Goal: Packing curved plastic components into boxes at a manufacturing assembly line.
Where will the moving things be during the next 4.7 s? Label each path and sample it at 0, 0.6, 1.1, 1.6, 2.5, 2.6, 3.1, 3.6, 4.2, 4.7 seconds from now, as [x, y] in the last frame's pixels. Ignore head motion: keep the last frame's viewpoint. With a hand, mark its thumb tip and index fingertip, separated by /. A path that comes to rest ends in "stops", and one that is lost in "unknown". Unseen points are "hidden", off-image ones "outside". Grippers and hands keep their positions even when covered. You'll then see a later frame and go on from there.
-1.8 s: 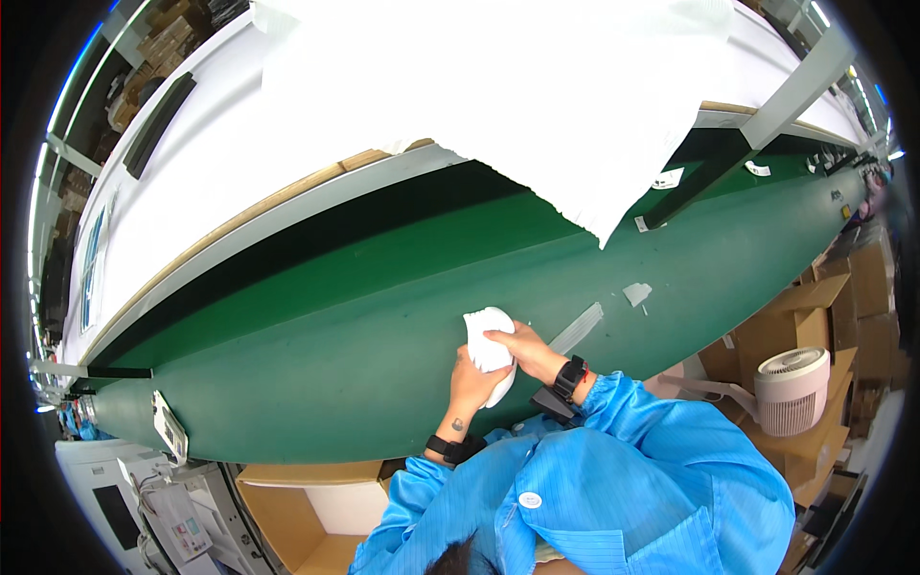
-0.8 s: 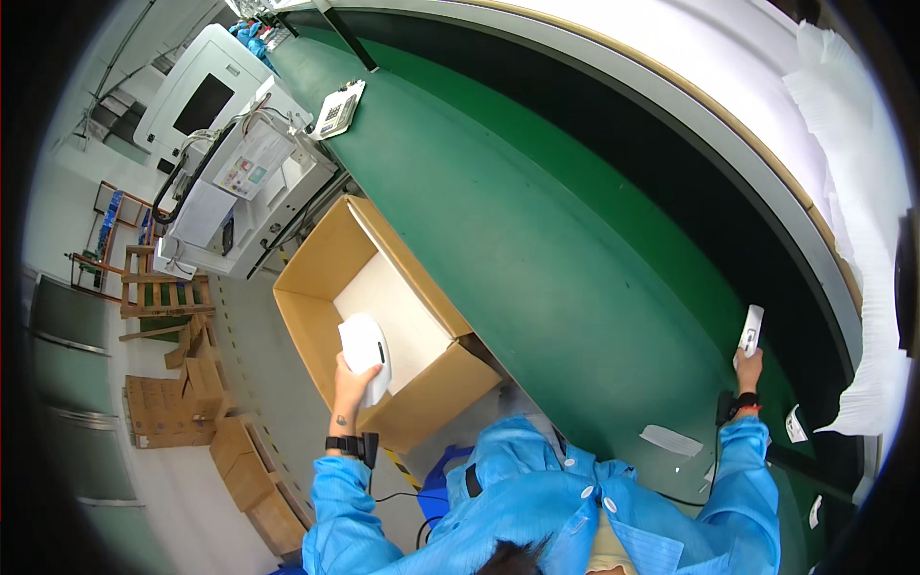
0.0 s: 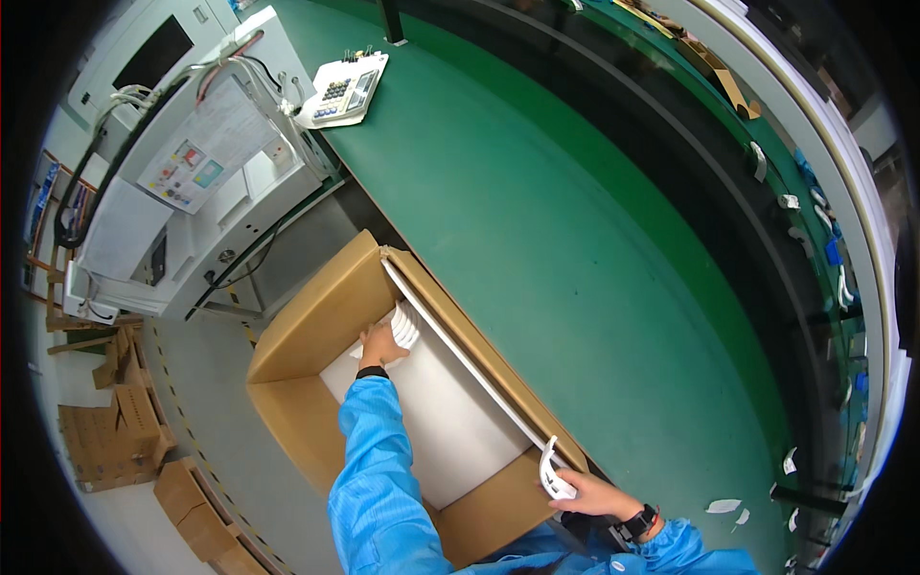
stack of curved white plastic parts: hidden hidden hidden hidden hidden hidden hidden [739, 505] [735, 495] [716, 482]
curved white plastic part: [552, 474] [565, 465] [543, 471] [574, 509] [755, 501] [763, 496] [810, 504] hidden hidden hidden
curved white plastic part: [789, 461] [789, 461] [789, 461] [789, 461] [764, 419] [766, 418] [752, 486] hidden hidden hidden
left hand: [405, 355]/[385, 320] [415, 341]/[397, 303] [420, 347]/[397, 314] [537, 518]/[565, 482] [695, 515]/[693, 497] [698, 510]/[693, 497] [731, 492]/[748, 473] [736, 496]/[761, 492] [748, 489]/[743, 487] [734, 465]/[724, 471]
right hand: [555, 504]/[548, 483] [554, 493]/[558, 475] [541, 501]/[547, 477] [550, 528]/[544, 501] [757, 434]/[772, 416] [755, 433]/[768, 420] [748, 471]/[732, 471] [752, 493]/[734, 494] [752, 498]/[746, 480] [741, 505]/[734, 503]

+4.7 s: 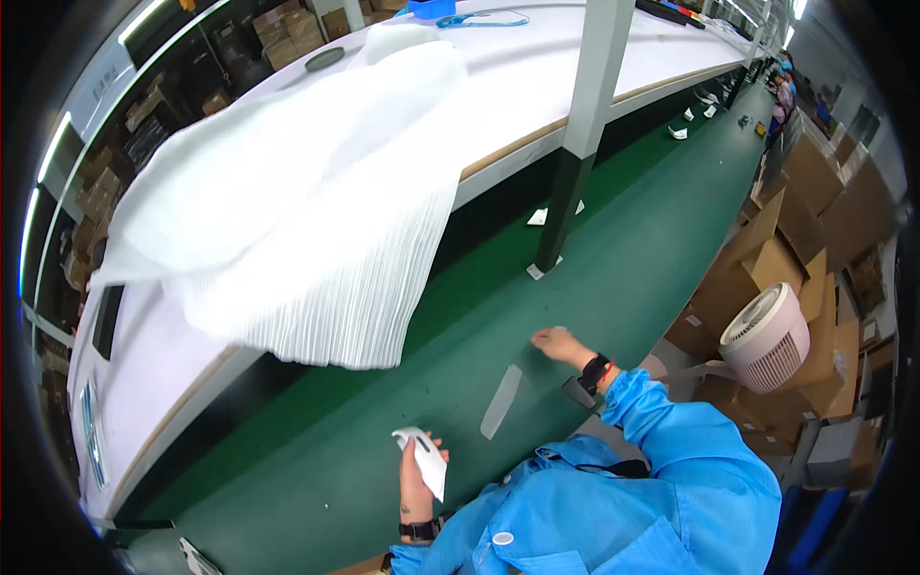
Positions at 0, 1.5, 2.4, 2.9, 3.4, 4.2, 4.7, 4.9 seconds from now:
stack of curved white plastic parts: [427, 459] [524, 378] [448, 477] [473, 465] [469, 451] [444, 466] [433, 477] [434, 487]
curved white plastic part: [542, 217] [549, 368] hidden hidden hidden hidden hidden hidden
left hand: [411, 439]/[428, 435] [528, 401]/[523, 371] [465, 486]/[469, 468] [486, 462]/[491, 449] [479, 450]/[485, 438] [455, 469]/[442, 449] [458, 482]/[424, 466] [434, 489]/[422, 471]
right hand: [534, 338]/[535, 339] [562, 365]/[550, 357] [424, 439]/[419, 443] [452, 415]/[455, 425] [455, 400]/[453, 422] [443, 415]/[424, 429] [419, 468]/[403, 448] [422, 464]/[408, 452]

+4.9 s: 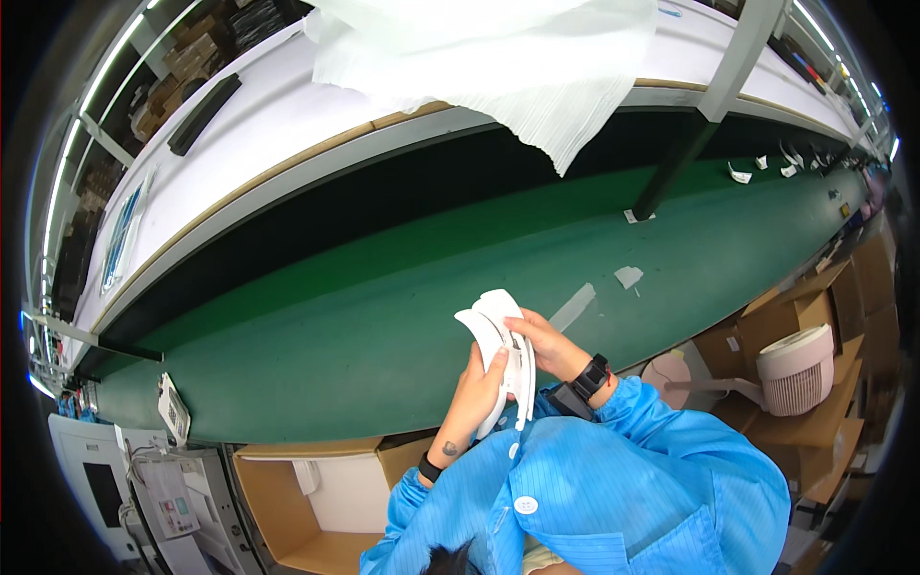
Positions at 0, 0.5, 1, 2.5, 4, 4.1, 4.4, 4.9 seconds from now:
stack of curved white plastic parts: [500, 352] [499, 351] [526, 361] [521, 371] [555, 286] [556, 285] [556, 285] [583, 273]
curved white plastic part: [739, 175] [739, 175] [739, 175] [739, 175] [698, 190] [697, 192] [689, 185] [707, 267]
left hand: [506, 349]/[492, 335] [510, 358]/[486, 340] [543, 378]/[541, 342] [533, 378]/[540, 359] [571, 303]/[564, 286] [575, 301]/[566, 285] [570, 295]/[567, 286] [597, 288]/[595, 277]
right hand: [503, 321]/[486, 312] [495, 330]/[478, 318] [531, 309]/[512, 320] [524, 316]/[516, 335] [659, 190]/[675, 190] [662, 189]/[678, 189] [679, 196]/[685, 199] [747, 235]/[726, 215]

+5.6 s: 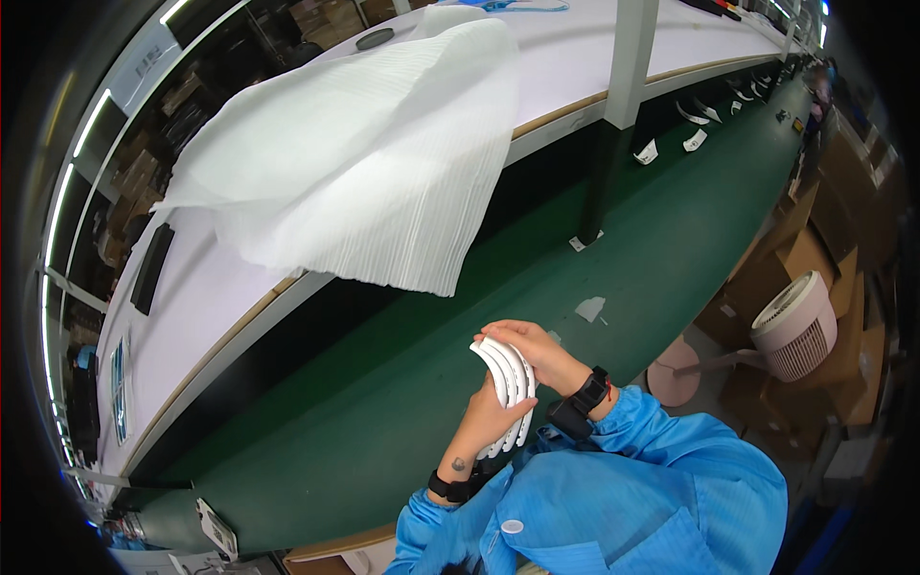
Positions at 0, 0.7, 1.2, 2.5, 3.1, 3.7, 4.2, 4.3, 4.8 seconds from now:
stack of curved white plastic parts: [507, 388] [494, 401] [484, 412] [502, 386] [487, 373] [461, 407] [429, 445] [431, 446] [445, 435]
curved white plastic part: [528, 378] [507, 411] hidden hidden hidden hidden hidden hidden hidden
curved white plastic part: [647, 152] [647, 152] [647, 152] [647, 152] [636, 214] [614, 300] [457, 417] [460, 417] hidden
left hand: [532, 400]/[509, 360] [524, 424]/[496, 381] [507, 427]/[498, 389] [515, 374]/[509, 367] [503, 369]/[494, 358] [476, 404]/[465, 381] [461, 455]/[437, 424] [464, 458]/[434, 429] [472, 445]/[438, 415]
right hand: [494, 328]/[481, 331] [493, 345]/[465, 349] [473, 352]/[465, 357] [608, 222]/[608, 221] [593, 195]/[589, 186] [621, 270]/[606, 263] [439, 371]/[411, 379] [438, 371]/[413, 376] [421, 395]/[407, 384]

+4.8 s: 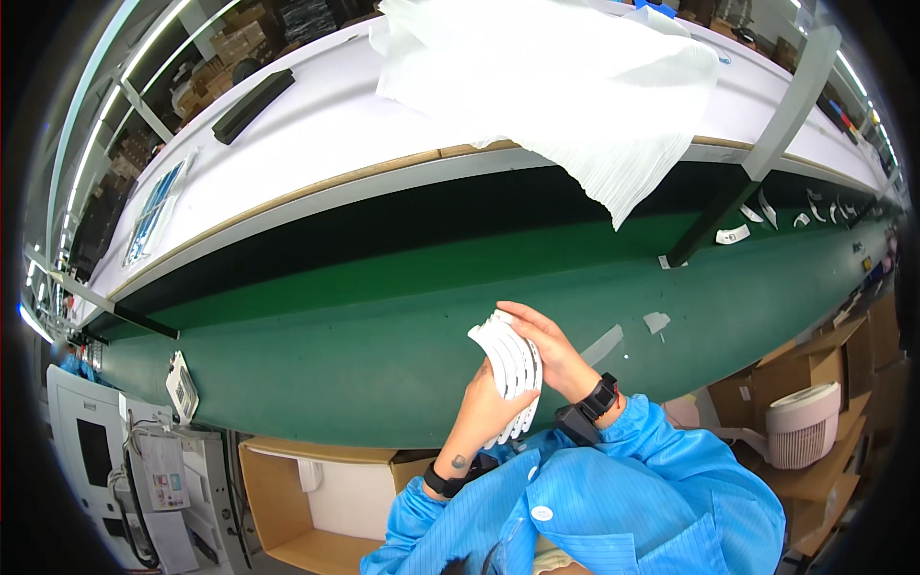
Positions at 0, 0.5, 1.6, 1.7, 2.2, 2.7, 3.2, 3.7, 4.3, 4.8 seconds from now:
stack of curved white plastic parts: [513, 371] [515, 391] [434, 423] [432, 435] [343, 524] [330, 476] [329, 472] [328, 475] [326, 481] [318, 478]
left hand: [535, 390]/[511, 349] [519, 407]/[526, 374] [459, 432]/[413, 409] [454, 445]/[410, 424] [359, 521]/[330, 522] [348, 478]/[320, 469] [346, 469]/[320, 458] [344, 458]/[316, 456] [343, 464]/[320, 472] [329, 477]/[308, 484]
right hand: [513, 321]/[497, 306] [514, 340]/[499, 348] [425, 385]/[417, 397] [419, 399]/[410, 413] [441, 389]/[436, 382] [461, 391]/[451, 367] [461, 390]/[453, 366] [460, 391]/[452, 369] [461, 396]/[449, 372] [440, 404]/[439, 379]

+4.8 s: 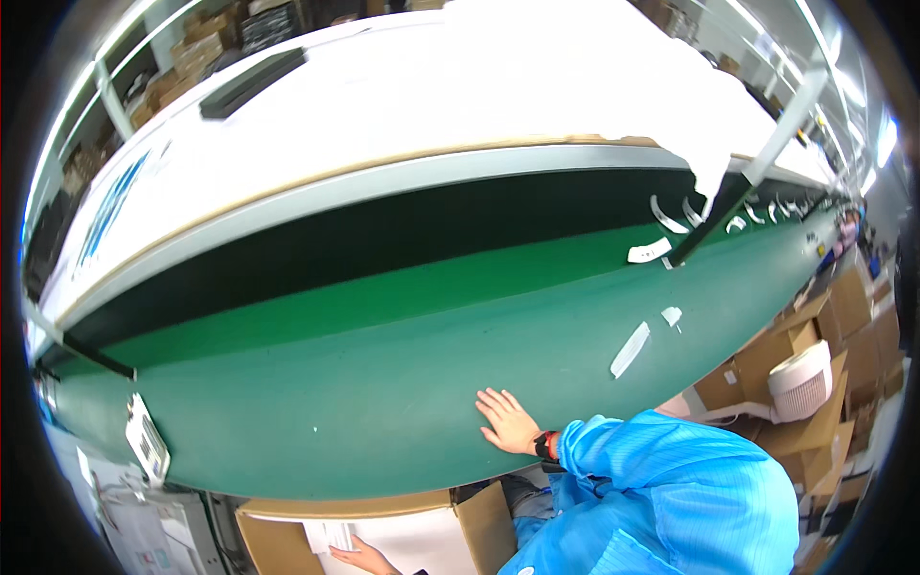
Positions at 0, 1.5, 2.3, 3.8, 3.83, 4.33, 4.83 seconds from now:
curved white plastic part: [648, 252] [570, 291] hidden hidden hidden hidden hidden
stack of curved white plastic parts: hidden hidden [567, 409] [613, 346] stops
left hand: [355, 535]/[329, 547] [540, 318]/[520, 323] [543, 376]/[536, 381] [606, 318]/[589, 311] [607, 319]/[591, 313] [617, 335]/[605, 334] [611, 333]/[596, 331]
right hand: [484, 429]/[480, 402] [575, 343]/[567, 337] [603, 252]/[598, 252] [609, 327]/[603, 297] [610, 326]/[606, 298] [610, 321]/[608, 307] [621, 317]/[594, 323]

